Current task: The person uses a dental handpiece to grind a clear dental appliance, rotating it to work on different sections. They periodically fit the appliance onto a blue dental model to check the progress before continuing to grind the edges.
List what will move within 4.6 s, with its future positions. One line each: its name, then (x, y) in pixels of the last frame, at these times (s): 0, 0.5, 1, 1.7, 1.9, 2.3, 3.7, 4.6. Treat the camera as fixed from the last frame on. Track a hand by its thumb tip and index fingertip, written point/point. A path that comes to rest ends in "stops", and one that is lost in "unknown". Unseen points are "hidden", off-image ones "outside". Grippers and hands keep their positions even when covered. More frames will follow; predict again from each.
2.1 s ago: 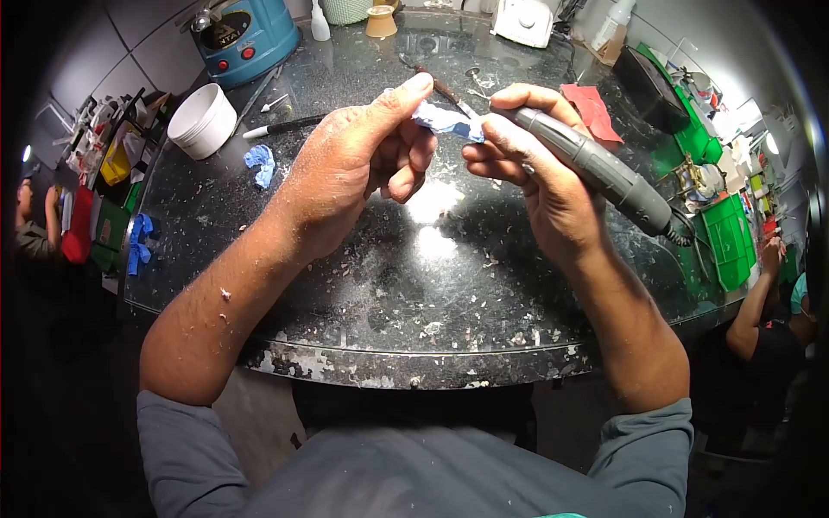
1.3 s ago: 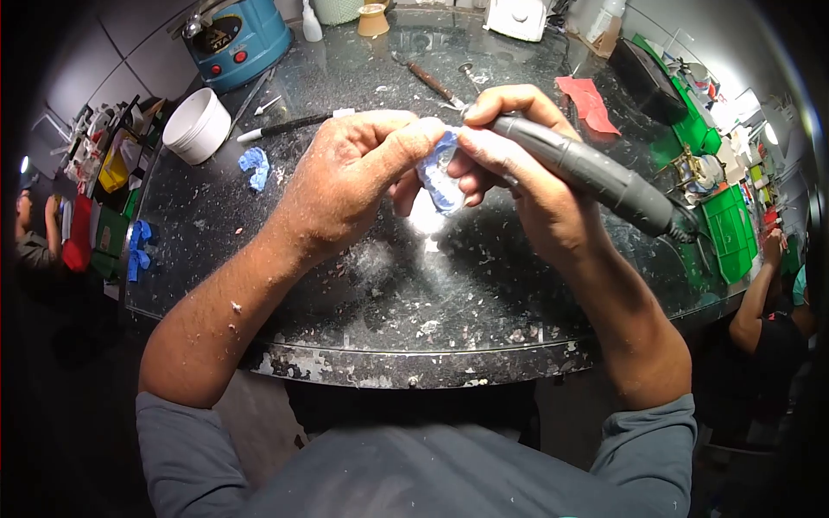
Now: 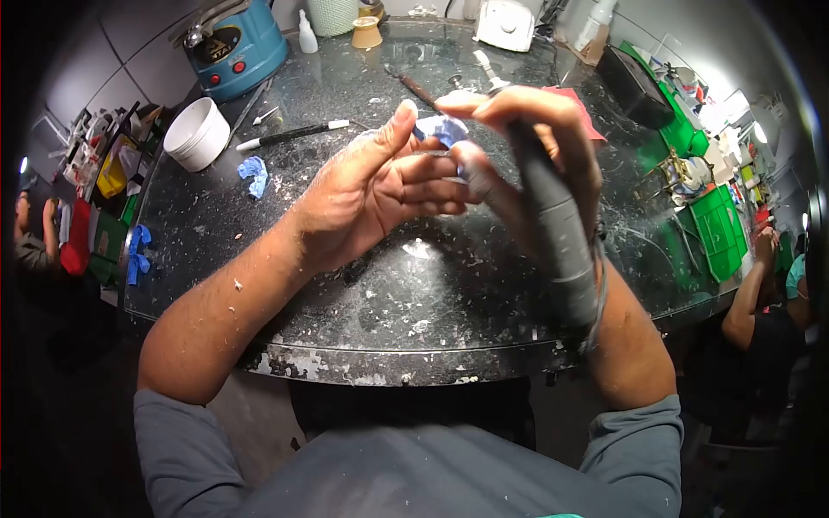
gray rotary handpiece: (554, 220) (535, 229) (560, 215) (560, 170) (562, 166) (556, 169) (538, 197) (537, 226)
blue dental model: (443, 131) (451, 150) (471, 162) (333, 156) (329, 151) (331, 145) (372, 162) (372, 162)
clear dental appliance: (443, 127) (458, 149) (478, 125) hidden hidden hidden (431, 155) (422, 140)
left hand: (388, 99)/(458, 139) (420, 120)/(478, 150) (425, 127)/(478, 158) (340, 116)/(344, 127) (326, 87)/(334, 95) (330, 159)/(334, 126) (415, 169)/(422, 144) (405, 115)/(418, 122)
right hand: (475, 138)/(489, 99) (477, 156)/(477, 126) (492, 140)/(506, 97) (476, 117)/(493, 99) (483, 114)/(497, 93) (479, 119)/(491, 97) (451, 150)/(464, 118) (454, 165)/(471, 118)

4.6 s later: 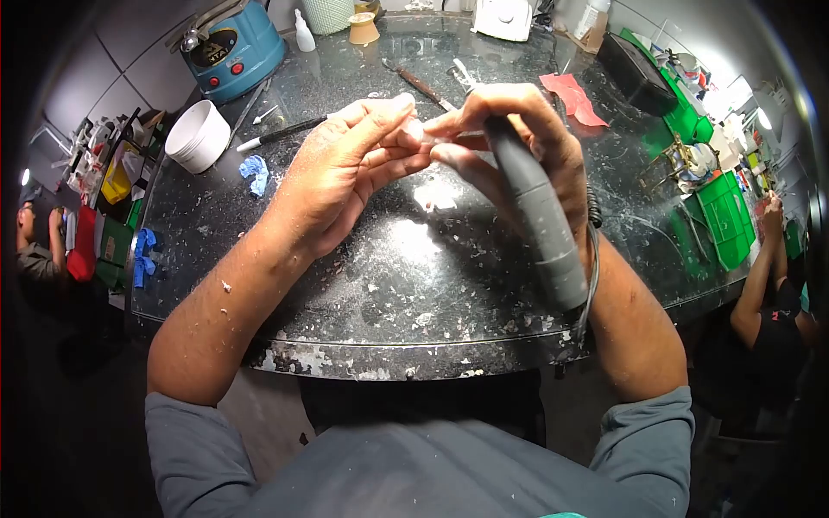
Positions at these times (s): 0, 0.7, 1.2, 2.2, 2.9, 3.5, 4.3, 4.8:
gray rotary handpiece: (538, 214) (600, 149) (606, 152) (612, 153) hidden hidden (614, 139) (610, 145)
clear dental appliance: (417, 131) (443, 103) (448, 107) (446, 101) (445, 107) stops
left hand: (399, 107)/(414, 113) (413, 131)/(411, 104) stops
right hand: (451, 155)/(464, 106) (519, 96)/(503, 67) (496, 115)/(499, 88) (500, 110)/(507, 98) unknown

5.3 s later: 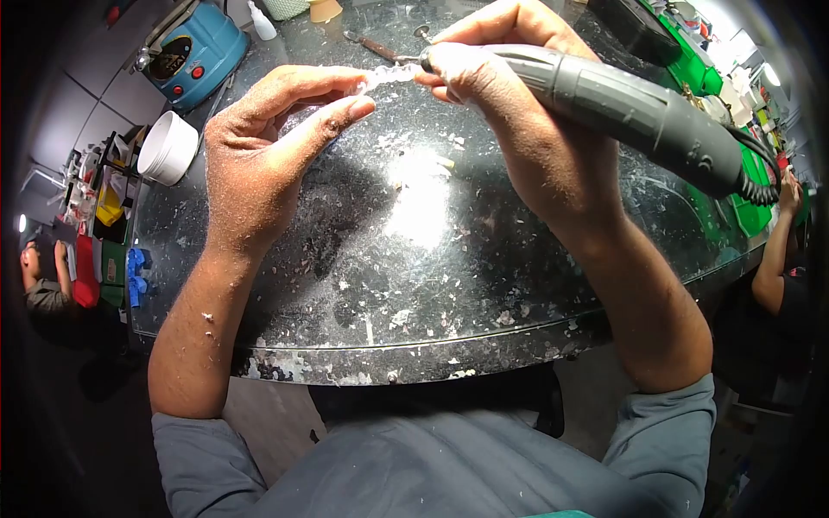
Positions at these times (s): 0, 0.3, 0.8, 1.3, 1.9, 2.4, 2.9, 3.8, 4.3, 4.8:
gray rotary handpiece: (598, 96) (594, 99) (602, 98) (594, 86) (598, 98) (595, 95) (595, 94) (592, 88) (594, 91) (555, 74)
clear dental appliance: (390, 75) (388, 77) (399, 81) (393, 74) (380, 69) (379, 74) (380, 81) (381, 90) (387, 85) (382, 101)
left hand: (358, 111)/(359, 81) (359, 115)/(359, 83) (365, 113)/(366, 83) (353, 106)/(356, 76) (342, 102)/(345, 74) (345, 107)/(347, 79) (347, 108)/(354, 80) (354, 112)/(362, 84) (360, 116)/(365, 87) (350, 112)/(347, 78)
right hand: (441, 80)/(452, 63) (436, 75)/(447, 59) (444, 37)/(450, 21) (430, 33)/outside (446, 59)/(431, 57) (448, 64)/(433, 67) (441, 74)/(438, 76) (424, 105)/(438, 86) (422, 38)/(443, 32) (416, 88)/(404, 33)

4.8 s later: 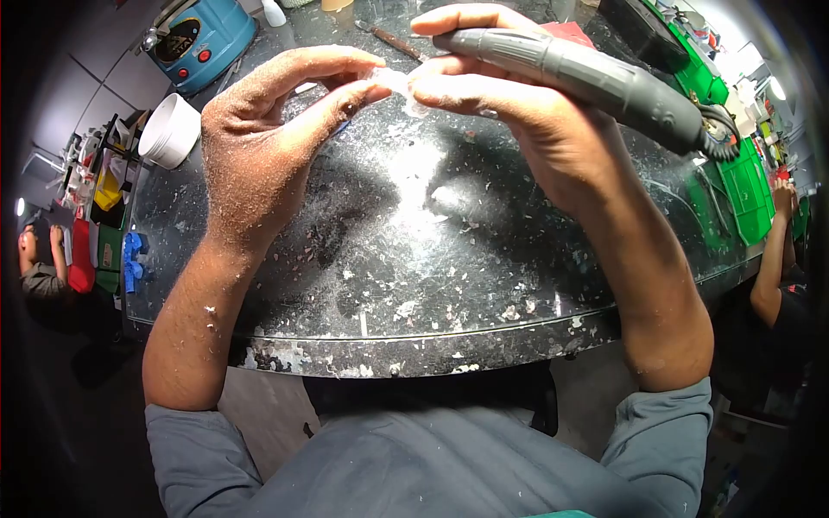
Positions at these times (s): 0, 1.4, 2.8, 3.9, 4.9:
gray rotary handpiece: (576, 71) (617, 99) (608, 107) (609, 78) (602, 83)
left hand: (366, 97)/(364, 63) (362, 101)/(362, 81) (363, 106)/(372, 80) stops
right hand: (440, 74)/(428, 20) (453, 61)/(454, 57) (425, 92)/(434, 56) (478, 17)/outside (433, 63)/(446, 58)

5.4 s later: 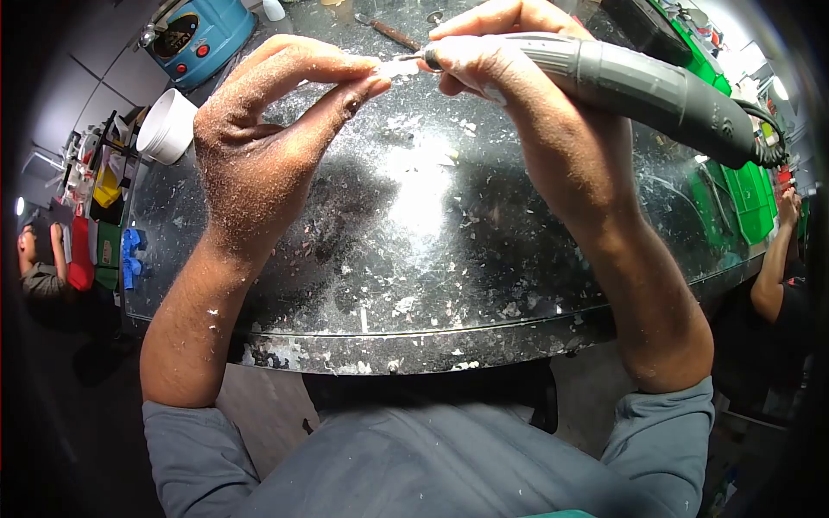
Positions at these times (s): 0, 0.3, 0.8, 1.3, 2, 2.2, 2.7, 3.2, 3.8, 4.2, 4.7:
gray rotary handpiece: (609, 78) (607, 84) (586, 60) (583, 69) (584, 67) (587, 67) (588, 71) (597, 76) (595, 70) (624, 71) (604, 96)
clear dental appliance: (398, 69) (399, 70) (403, 82) (404, 65) (403, 73) (399, 74) (388, 46) (388, 55) (413, 95) (392, 74) (399, 88)
left hand: (362, 93)/(368, 71) (365, 95)/(368, 71) (383, 95)/(375, 51) (388, 92)/(395, 77) (369, 78)/(396, 71) (358, 77)/(393, 72) (329, 62)/(361, 40) (321, 59)/(364, 36) (375, 83)/(397, 62) (371, 85)/(371, 57) (385, 97)/(374, 85)
right hand: (442, 44)/(445, 42) (442, 41)/(445, 28) (420, 46)/outside (444, 50)/(441, 6) (433, 42)/(431, 2) (425, 32)/outside (440, 44)/(441, 8) (449, 28)/outside (425, 43)/outside outside (453, 94)/(435, 55)

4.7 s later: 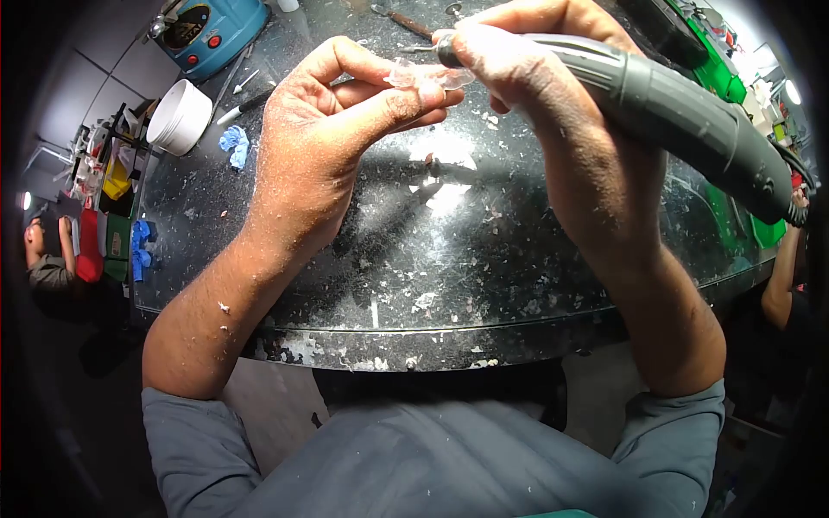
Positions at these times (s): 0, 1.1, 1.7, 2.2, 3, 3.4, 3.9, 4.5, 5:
gray rotary handpiece: (641, 93) (631, 102) (641, 103) (636, 101) (629, 106) (634, 105) (630, 106) (650, 72) (631, 88)
clear dental appliance: (425, 76) (423, 88) (422, 86) (423, 86) (421, 88) (425, 87) (423, 91) (447, 65) (441, 76)
left hand: (411, 85)/(399, 73) (416, 95)/(398, 84) (415, 97)/(394, 84) (414, 94)/(395, 86) (417, 100)/(396, 91) (419, 101)/(399, 92) (417, 106)/(401, 91) (399, 68)/(414, 59) (393, 61)/(423, 49)
right hand: (486, 82)/(469, 41) (469, 103)/(447, 70) (462, 100)/(437, 53) (462, 104)/(431, 56) (450, 106)/(451, 67) (447, 94)/(452, 41) (429, 75)/(441, 24) outside (460, 44)/outside

